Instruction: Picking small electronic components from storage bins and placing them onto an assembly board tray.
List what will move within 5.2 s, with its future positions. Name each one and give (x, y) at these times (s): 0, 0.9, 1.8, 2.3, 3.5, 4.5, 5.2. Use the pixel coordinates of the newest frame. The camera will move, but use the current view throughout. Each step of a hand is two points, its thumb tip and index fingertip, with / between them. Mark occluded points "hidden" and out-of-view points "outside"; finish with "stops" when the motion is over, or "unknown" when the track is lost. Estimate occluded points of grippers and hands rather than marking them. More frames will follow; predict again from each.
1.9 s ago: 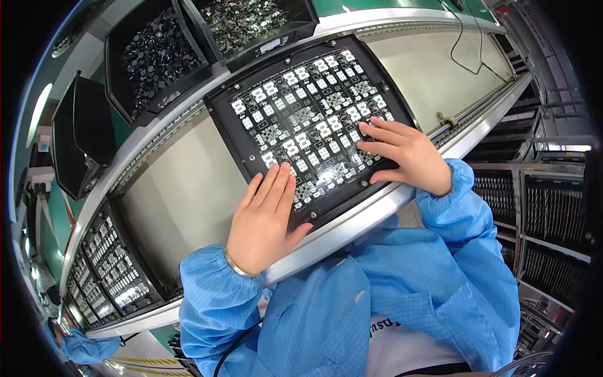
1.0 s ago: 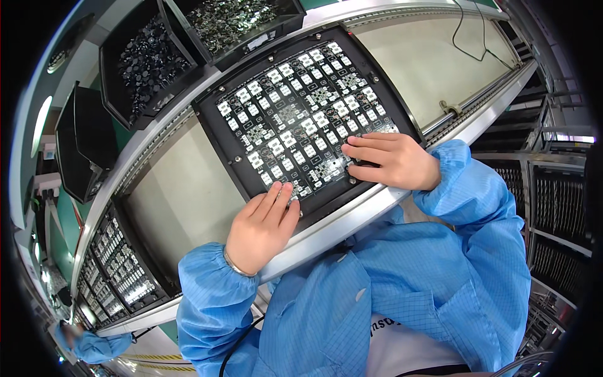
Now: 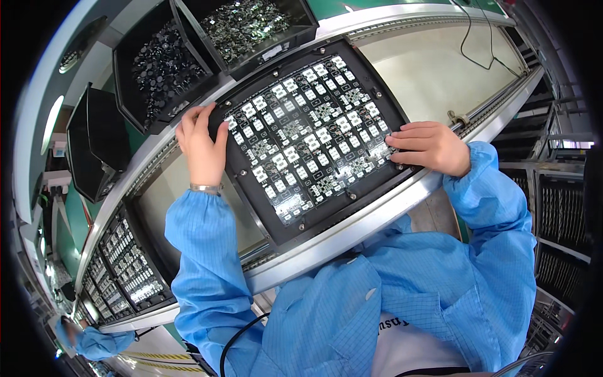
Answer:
black tray of circuit boards: (306, 139) (304, 134) (322, 125) (325, 134) stops
left hand: (223, 125)/(213, 106) (229, 121)/(233, 104) (239, 123)/(218, 97) (252, 95)/(218, 71) (229, 111)/(230, 99) (264, 103)/(266, 90) (268, 104)/(277, 89)
right hand: (409, 161)/(400, 155) (284, 72)/(286, 66) (346, 44)/(337, 42) (242, 48)/(239, 40) (281, 93)/(267, 87) (267, 24)/(254, 14) (276, 29)/(271, 30)

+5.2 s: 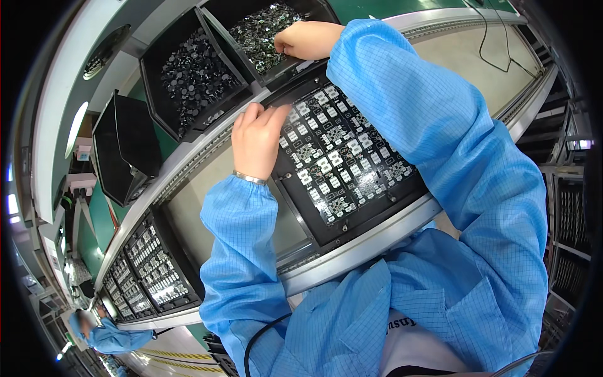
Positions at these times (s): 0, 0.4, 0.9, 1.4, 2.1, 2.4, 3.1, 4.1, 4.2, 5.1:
small black disc component: hidden hidden hidden hidden hidden hidden (228, 100) hidden hidden (297, 162)
left hand: (277, 123)/(286, 108) (276, 128)/(286, 118) (271, 129)/(285, 114) (264, 169)/(246, 143) (210, 81)/(210, 69) (223, 83)/(221, 78) (229, 98)/(228, 98) (289, 214)/(294, 200) (296, 216)/(299, 204) (290, 170)/(289, 157)
right hand: (285, 49)/(280, 49) (292, 46)/(282, 48) (293, 31)/(288, 31) (299, 32)/(290, 30) (343, 152)/(339, 152) (347, 152)/(337, 149) (288, 42)/(284, 36) (295, 31)/(287, 30) (295, 33)/(287, 31) (361, 80)/(353, 73)

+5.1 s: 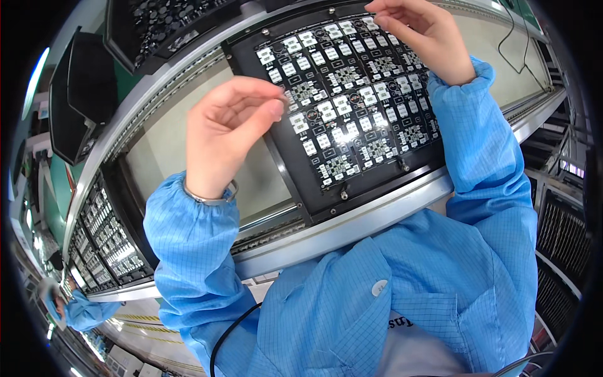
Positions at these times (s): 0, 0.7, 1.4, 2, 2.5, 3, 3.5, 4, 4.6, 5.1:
small black disc component: (285, 100) (292, 121) (288, 118) hidden hidden hidden hidden hidden hidden hidden
small black disc component: hidden hidden hidden hidden hidden outside (278, 37) (277, 52) (277, 52) (272, 58)
left hand: (273, 109)/(275, 92) (283, 128)/(288, 116) (277, 135)/(287, 120) (242, 62)/(251, 49) (206, 6)/outside (234, 5)/outside (274, 41)/(277, 33) (271, 54)/(276, 44) (271, 54)/(275, 48) (260, 63)/(273, 53)
right hand: (383, 20)/(375, 10) (378, 37)/(367, 23) (370, 44)/(359, 26) (318, 43)/(313, 39) (300, 47)/(288, 41) outside outside outside outside outside

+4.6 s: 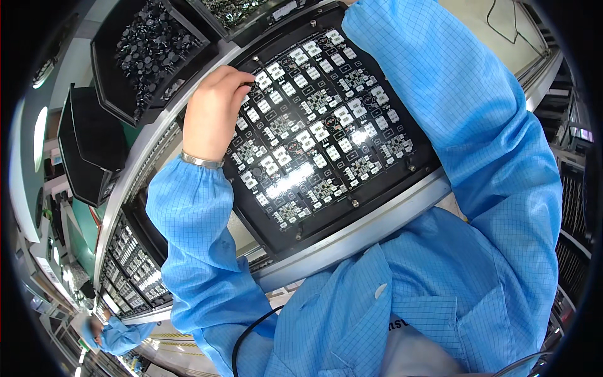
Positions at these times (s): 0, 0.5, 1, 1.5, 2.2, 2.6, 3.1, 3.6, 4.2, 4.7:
left hand: (247, 88)/(249, 80) (239, 98)/(248, 86) (175, 50)/(181, 39) (173, 26)/(175, 23) (271, 152)/(269, 134) (273, 159)/(273, 143) (269, 158)/(270, 145) (270, 163)/(272, 148) (259, 165)/(260, 117) (187, 40)/(196, 22)
right hand: outside outside (307, 139)/(297, 137) (303, 142)/(290, 138) outside outside outside outside (279, 53)/(265, 42) (283, 66)/(263, 54)

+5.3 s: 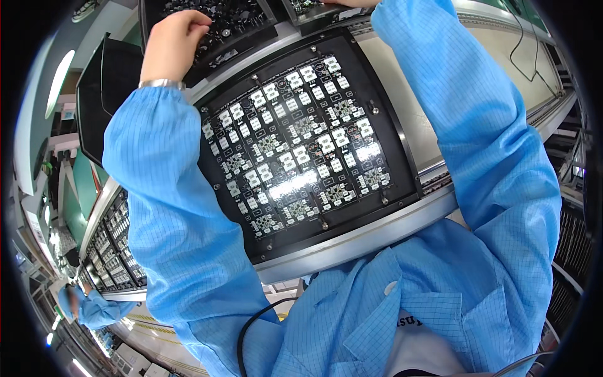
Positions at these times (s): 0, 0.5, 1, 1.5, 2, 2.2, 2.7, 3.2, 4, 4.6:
small black disc component: hidden hidden hidden hidden hidden hidden hidden hidden (279, 72) (299, 138)
left hand: (206, 26)/(209, 18) (275, 68)/(285, 63) (279, 69)/(286, 50) (281, 72)/(285, 64) (269, 61)/(291, 42) (229, 18)/outside (227, 13)/(231, 9) (241, 7)/outside (267, 76)/(274, 61) (293, 147)/(297, 132)
right hand: outside outside outside outside outside (343, 48)/(333, 42) (330, 141)/(311, 133) (324, 138)/(305, 125) outside outside

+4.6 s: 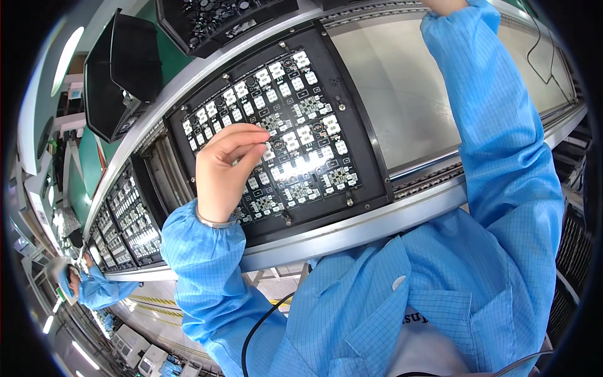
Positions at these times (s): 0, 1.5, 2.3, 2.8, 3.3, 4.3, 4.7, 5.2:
small black disc component: hidden hidden hidden (256, 12) (265, 72) (280, 67) hidden hidden
left hand: (261, 150)/(264, 136) (252, 143)/(260, 126) (232, 3)/(232, 6) (251, 12)/(254, 6) (267, 78)/(268, 67) (275, 70)/(279, 61) (273, 54)/(278, 45) (234, 8)/(233, 7)
right hand: outside (294, 66)/(294, 61) outside outside outside outside outside (361, 162)/(358, 158)

